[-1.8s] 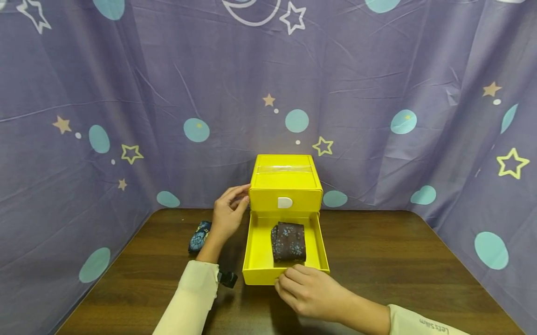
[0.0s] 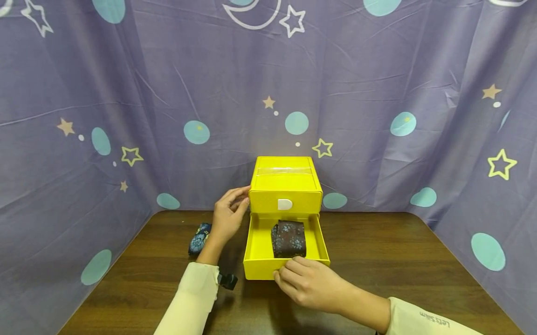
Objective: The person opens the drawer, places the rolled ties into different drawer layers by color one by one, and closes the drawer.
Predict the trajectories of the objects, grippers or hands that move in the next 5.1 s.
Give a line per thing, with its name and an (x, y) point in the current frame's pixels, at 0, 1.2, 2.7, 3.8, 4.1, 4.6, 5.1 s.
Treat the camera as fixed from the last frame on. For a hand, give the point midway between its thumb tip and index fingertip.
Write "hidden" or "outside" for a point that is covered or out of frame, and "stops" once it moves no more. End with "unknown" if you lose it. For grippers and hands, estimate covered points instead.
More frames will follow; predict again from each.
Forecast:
yellow drawer with ring pull: (286, 251) (286, 247) (286, 242) (286, 237) (286, 237) stops
right hand: (272, 277) (273, 269) (274, 257) (274, 249) (274, 248) (275, 245) (275, 243)

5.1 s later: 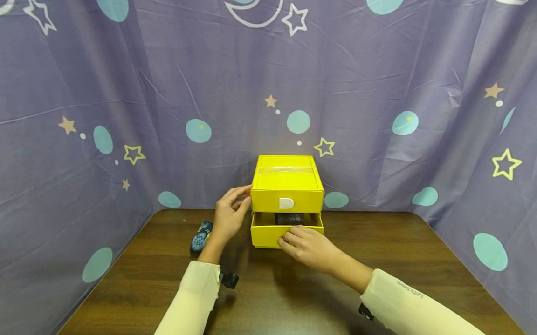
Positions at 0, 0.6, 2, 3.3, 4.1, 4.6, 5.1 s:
right hand: (276, 242) (276, 239) (276, 234) (277, 231) stops

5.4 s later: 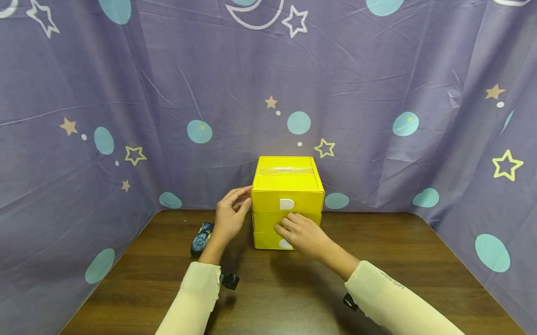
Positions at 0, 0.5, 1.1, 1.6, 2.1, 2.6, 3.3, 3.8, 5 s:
left hand: (245, 193) (245, 193) (245, 194) (245, 192) (246, 193) (246, 193) (252, 196) (272, 225) (285, 252)
right hand: (274, 229) (264, 227) (281, 202) (305, 184) (314, 188) (315, 193) stops

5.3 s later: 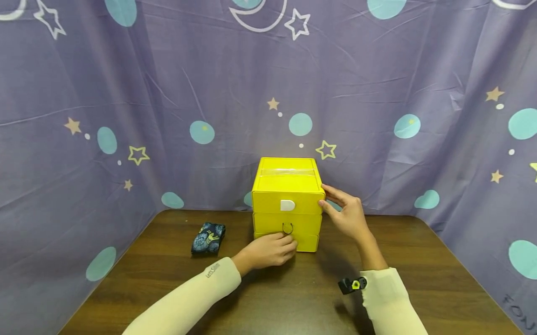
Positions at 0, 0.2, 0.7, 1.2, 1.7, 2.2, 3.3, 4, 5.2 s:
yellow drawer with white tab: (286, 243) (286, 243) (286, 243) (286, 243) (286, 245) (286, 247) (286, 251) (286, 253) (287, 256)
left hand: (286, 251) (285, 251) (284, 249) (285, 250) (284, 252) (284, 256) (284, 264) (285, 269) (288, 277)

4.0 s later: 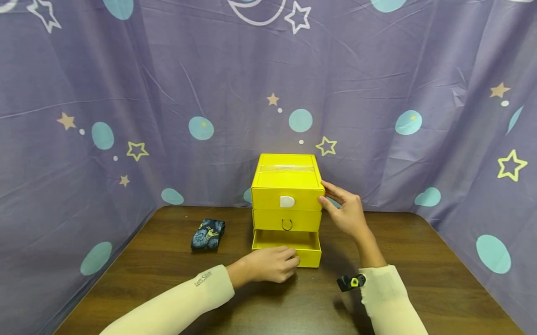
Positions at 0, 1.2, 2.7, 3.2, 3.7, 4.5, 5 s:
yellow drawer with white tab: (286, 249) (287, 253) (287, 259) (287, 261) (288, 263) (289, 265) (288, 267)
left hand: (285, 265) (288, 273) (288, 287) (289, 291) (289, 296) (290, 300) (290, 305)

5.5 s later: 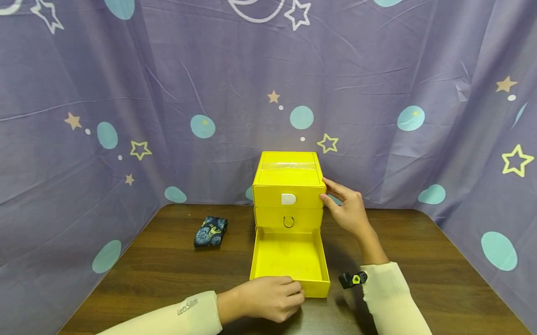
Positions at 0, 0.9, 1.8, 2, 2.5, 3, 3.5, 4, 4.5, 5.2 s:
blue patterned rolled tie: (211, 232) (211, 232) (211, 232) (211, 232) (211, 232) (214, 231) (216, 228) (219, 221) (220, 214) (229, 217)
left hand: (291, 302) (280, 286) (236, 242) (227, 239) (215, 235) (210, 233) (212, 230) (213, 222) (216, 217) (226, 220)

